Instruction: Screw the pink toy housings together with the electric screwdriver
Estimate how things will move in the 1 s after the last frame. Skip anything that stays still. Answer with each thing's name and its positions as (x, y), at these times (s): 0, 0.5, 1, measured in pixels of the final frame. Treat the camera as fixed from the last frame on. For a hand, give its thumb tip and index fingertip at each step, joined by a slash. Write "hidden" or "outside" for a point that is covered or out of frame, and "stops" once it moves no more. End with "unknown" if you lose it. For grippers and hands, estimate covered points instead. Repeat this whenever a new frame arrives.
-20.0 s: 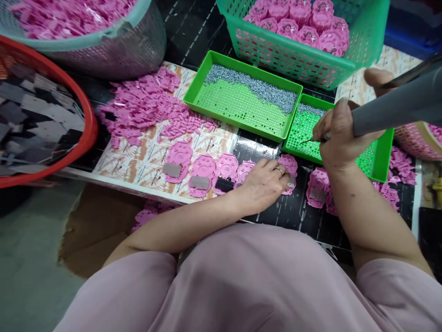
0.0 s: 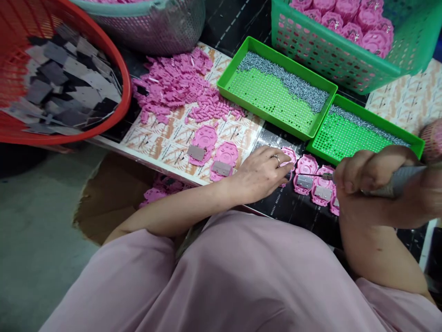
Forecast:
grey electric screwdriver: (394, 183) (397, 201) (392, 186)
left hand: (288, 178)/(291, 168) (298, 179)/(291, 177) (284, 178)/(282, 171)
right hand: outside/(380, 193) (436, 201)/(374, 213) (403, 168)/(362, 192)

